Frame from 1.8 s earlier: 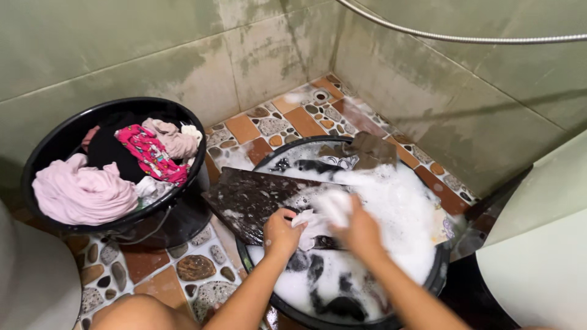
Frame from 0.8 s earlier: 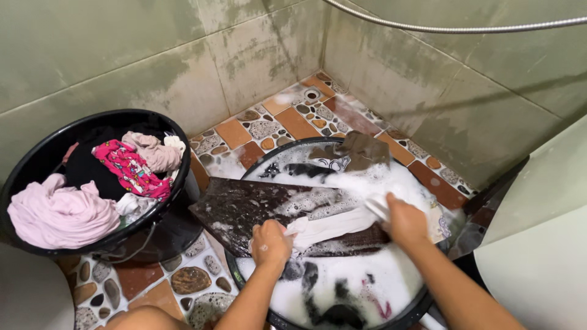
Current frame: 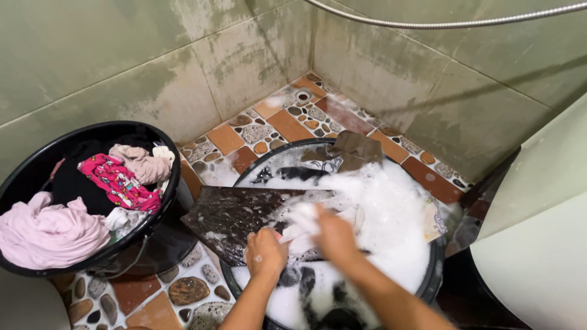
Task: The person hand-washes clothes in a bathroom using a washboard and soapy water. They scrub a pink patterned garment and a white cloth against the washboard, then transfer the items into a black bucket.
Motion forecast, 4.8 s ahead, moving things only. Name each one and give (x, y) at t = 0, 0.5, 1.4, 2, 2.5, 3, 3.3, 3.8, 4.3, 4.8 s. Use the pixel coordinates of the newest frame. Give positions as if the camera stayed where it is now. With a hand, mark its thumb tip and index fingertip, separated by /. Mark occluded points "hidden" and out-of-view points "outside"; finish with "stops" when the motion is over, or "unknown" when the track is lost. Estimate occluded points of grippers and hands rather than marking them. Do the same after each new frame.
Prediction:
white sock: (301, 238) (330, 228) (323, 235) (317, 230) (314, 229) (314, 233) (310, 237) (311, 234) stops
white scrub brush: (305, 218) (376, 199) (359, 212) (346, 210) (343, 215) (338, 226) (329, 221) (331, 215) (332, 201) (338, 202)
left hand: (288, 242)/(279, 241) (309, 238)/(297, 222) (297, 263)/(306, 256) (299, 246)/(297, 248) (292, 243)/(293, 243) (298, 246)/(291, 246) stops
right hand: (318, 237)/(319, 207) (375, 201)/(383, 189) (353, 214)/(373, 203) (347, 225)/(360, 194) (350, 235)/(356, 205) (344, 242)/(348, 221) (344, 234)/(342, 215) (344, 232)/(343, 207) (346, 218)/(344, 192) (345, 218)/(352, 190)

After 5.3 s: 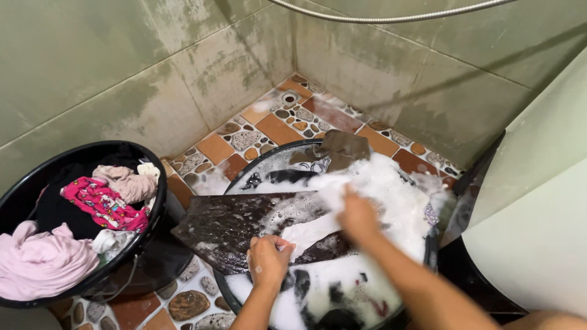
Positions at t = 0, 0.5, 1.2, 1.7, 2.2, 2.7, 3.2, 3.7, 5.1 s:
white sock: (310, 232) (311, 234) (296, 246) (295, 241) (299, 238) (322, 228) (302, 215) (288, 235) (119, 218)
white scrub brush: (335, 196) (334, 201) (306, 231) (318, 229) (318, 225) (373, 198) hidden hidden hidden
left hand: (293, 247)/(286, 247) (292, 248)/(285, 247) (291, 247)/(282, 248) (290, 247)/(283, 247) (291, 246)/(283, 247) (292, 246)/(287, 237) (281, 209)/(293, 205) (300, 205)/(301, 197) (138, 203)/(138, 199)
right hand: (342, 213)/(345, 181) (346, 218)/(347, 190) (326, 244)/(318, 225) (336, 237)/(323, 220) (332, 236)/(324, 218) (364, 217)/(370, 180) (326, 216)/(317, 204) (296, 225)/(287, 238) (151, 217)/(135, 193)

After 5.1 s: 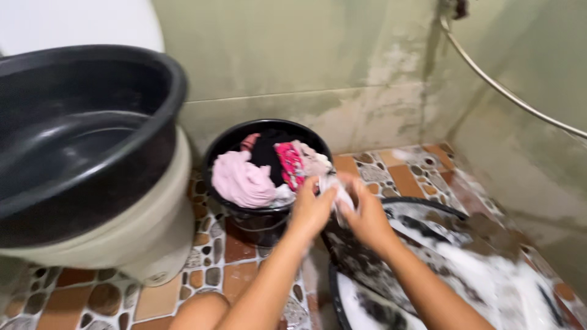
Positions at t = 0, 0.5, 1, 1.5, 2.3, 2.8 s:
white sock: (337, 193) (267, 150) (275, 163) (274, 170) stops
left hand: (332, 188)/(323, 183) (275, 187)/(258, 163) (276, 185)/(264, 162) (361, 204)/(351, 180) (406, 252)/(400, 231) (409, 255)/(404, 229)
right hand: (338, 203)/(337, 180) (281, 155)/(285, 144) (289, 187)/(281, 164) (399, 247)/(393, 238) (425, 246)/(427, 240) (459, 244)/(466, 249)

